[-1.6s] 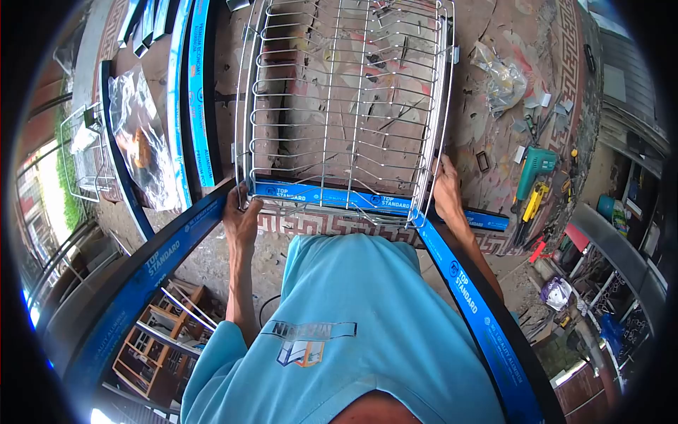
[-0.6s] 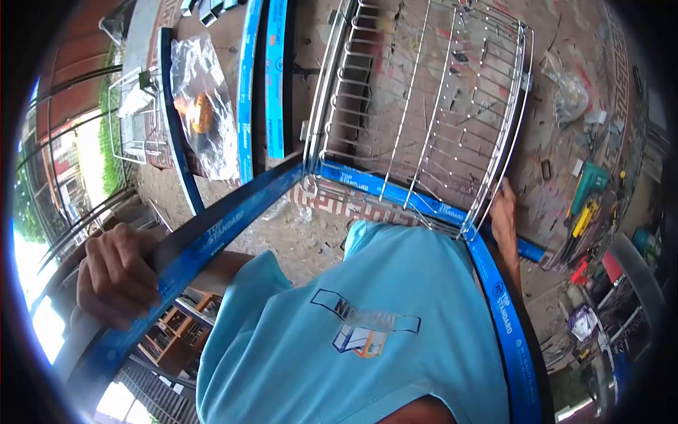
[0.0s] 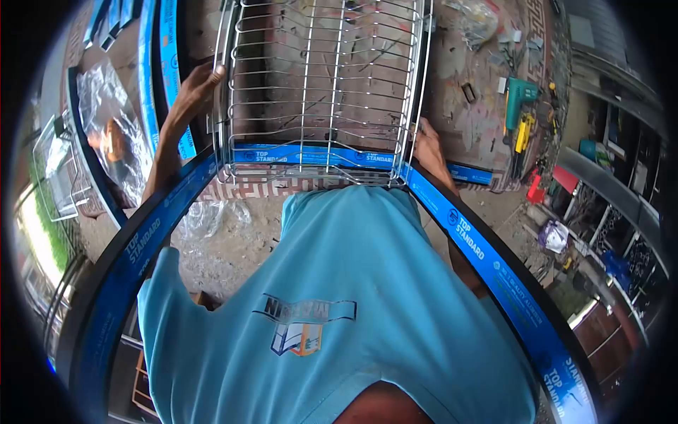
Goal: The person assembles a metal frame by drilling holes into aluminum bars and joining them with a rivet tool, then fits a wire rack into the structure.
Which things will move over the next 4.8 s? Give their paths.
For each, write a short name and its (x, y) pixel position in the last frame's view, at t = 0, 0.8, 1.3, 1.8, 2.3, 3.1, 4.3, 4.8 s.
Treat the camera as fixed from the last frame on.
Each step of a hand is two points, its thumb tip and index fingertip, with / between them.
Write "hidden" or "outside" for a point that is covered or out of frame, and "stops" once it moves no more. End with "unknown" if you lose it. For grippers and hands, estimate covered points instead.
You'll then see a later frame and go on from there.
chrome wire dish rack: (323, 85) (323, 85) (321, 70) stops
blue and black aluminum frame: (316, 156) (316, 156) (344, 286) (350, 280) (325, 283) (251, 249) (260, 242) (266, 236)
left hand: (212, 66)/(216, 70) (226, 71)/(227, 70) (101, 199)/(95, 161) (113, 197)/(105, 171) (182, 194)/(177, 177) (201, 185)/(198, 143) (202, 122)/(213, 114) (197, 112)/(216, 110)
right hand: (413, 130)/(408, 122) (434, 140)/(433, 125) (529, 321)/(544, 325) (545, 333)/(573, 322) (560, 273)/(579, 264) (573, 247)/(582, 234) (556, 261)/(565, 261) (563, 245)/(569, 244)

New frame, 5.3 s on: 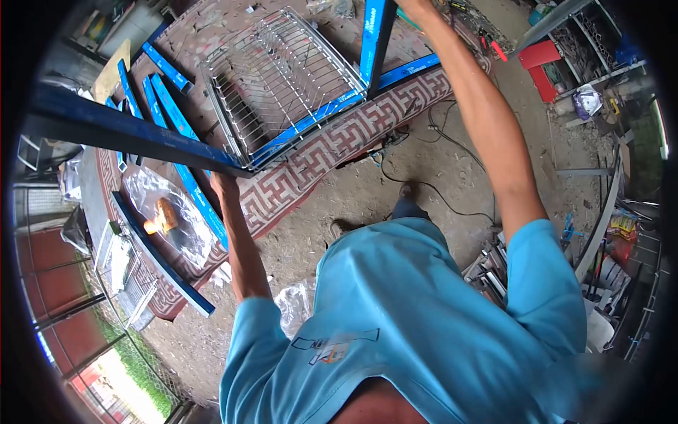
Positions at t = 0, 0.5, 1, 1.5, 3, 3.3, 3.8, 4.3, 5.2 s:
blue and black aluminum frame: (307, 125) (380, 96) (379, 93) (386, 96) (312, 121) (326, 105) (344, 96) (342, 104) (277, 106)
left hand: (223, 162)/(223, 155) (362, 220)/(358, 221) (388, 183)/(384, 187) (334, 240)/(333, 244) (207, 180)/(187, 188) unknown
right hand: outside outside outside outside (361, 69)/(373, 51) unknown

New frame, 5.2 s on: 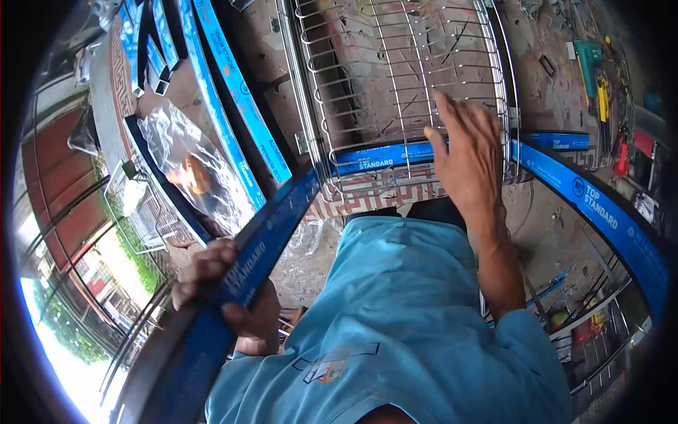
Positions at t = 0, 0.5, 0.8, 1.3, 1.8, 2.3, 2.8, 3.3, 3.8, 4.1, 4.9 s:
chrome wire dish rack: (403, 85) (390, 47) (393, 42) outside hidden outside outside stops
blue and black aluminum frame: (408, 155) (391, 140) (403, 138) (403, 140) (399, 132) (411, 150) (412, 152) (401, 141) (404, 154) (395, 150) (381, 197)
silver metal slide rail: hidden hidden (487, 34) outside outside outside outside outside outside outside outside
left hand: (230, 317)/(185, 284) (246, 302)/(193, 285) (257, 305)/(201, 291) (263, 304)/(207, 282) (214, 284)/(205, 258) (225, 276)/(218, 254) (273, 294)/(236, 270) (250, 284)/(205, 253) (242, 274)/(219, 242) (238, 269)/(198, 227) (205, 234)/(187, 211)
right hand: (433, 121)/(439, 87) (403, 89)/(386, 51) (403, 73)/(377, 39) (396, 11)/outside unknown

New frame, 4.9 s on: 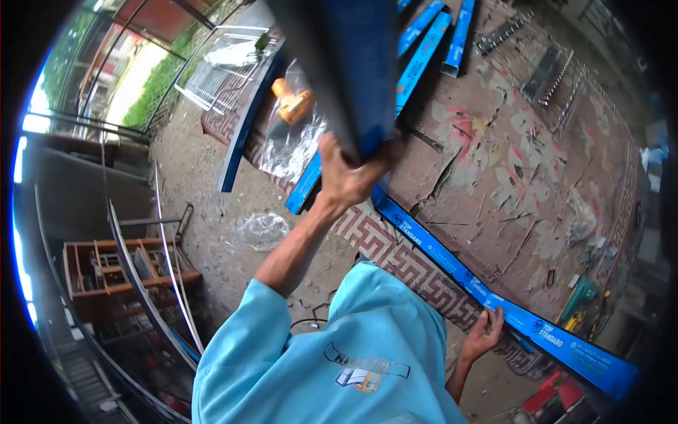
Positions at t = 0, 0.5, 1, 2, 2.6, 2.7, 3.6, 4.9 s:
blue and black aluminum frame: (429, 244) (411, 275) (431, 248) (436, 253) (437, 249) (440, 255) (454, 302) (543, 204)
large clear plastic bag: (291, 127) (291, 127) (305, 114) (365, 83) (377, 72) (381, 76) (544, 60) (544, 63)
left hand: (395, 141)/(381, 119) (432, 117)/(414, 85) (292, 113)/(285, 109) (346, 99)/(350, 90) (366, 76)/(376, 41) (370, 79)/(381, 56) (512, 45)/(497, 24) (502, 45)/(487, 41)
right hand: (486, 313)/(498, 305) (585, 332)/(605, 347) (601, 320)/(599, 324) (596, 329)/(595, 334) (592, 335)/(584, 340) (590, 336)/(588, 338) (618, 288)/(612, 297) (567, 102)/(571, 112)

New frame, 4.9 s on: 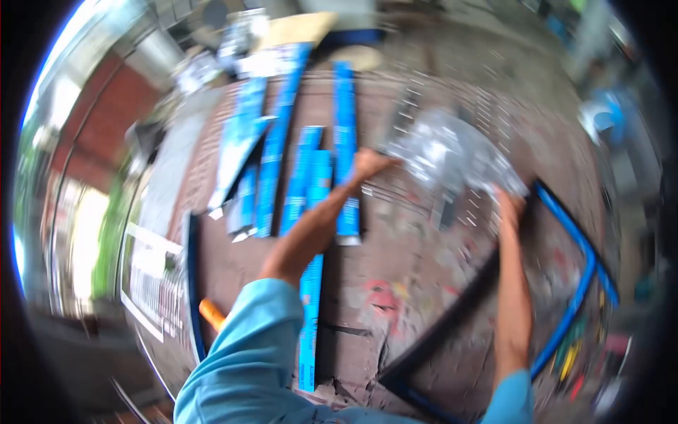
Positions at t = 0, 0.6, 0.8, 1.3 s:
chrome wire dish rack: (445, 164) (224, 218) (169, 207) (156, 180)
silver metal slide rail: (447, 196) (226, 261) (168, 230) (151, 190)
large clear plastic bag: (453, 157) (238, 193) (176, 190) (156, 166)
left hand: (396, 168)/(379, 164) (195, 229)/(200, 238) (153, 222)/(157, 233) (146, 196)/(146, 208)
right hand: (495, 185)/(502, 188) (331, 205)/(345, 210) (228, 187)/(238, 187) (185, 154)/(191, 155)

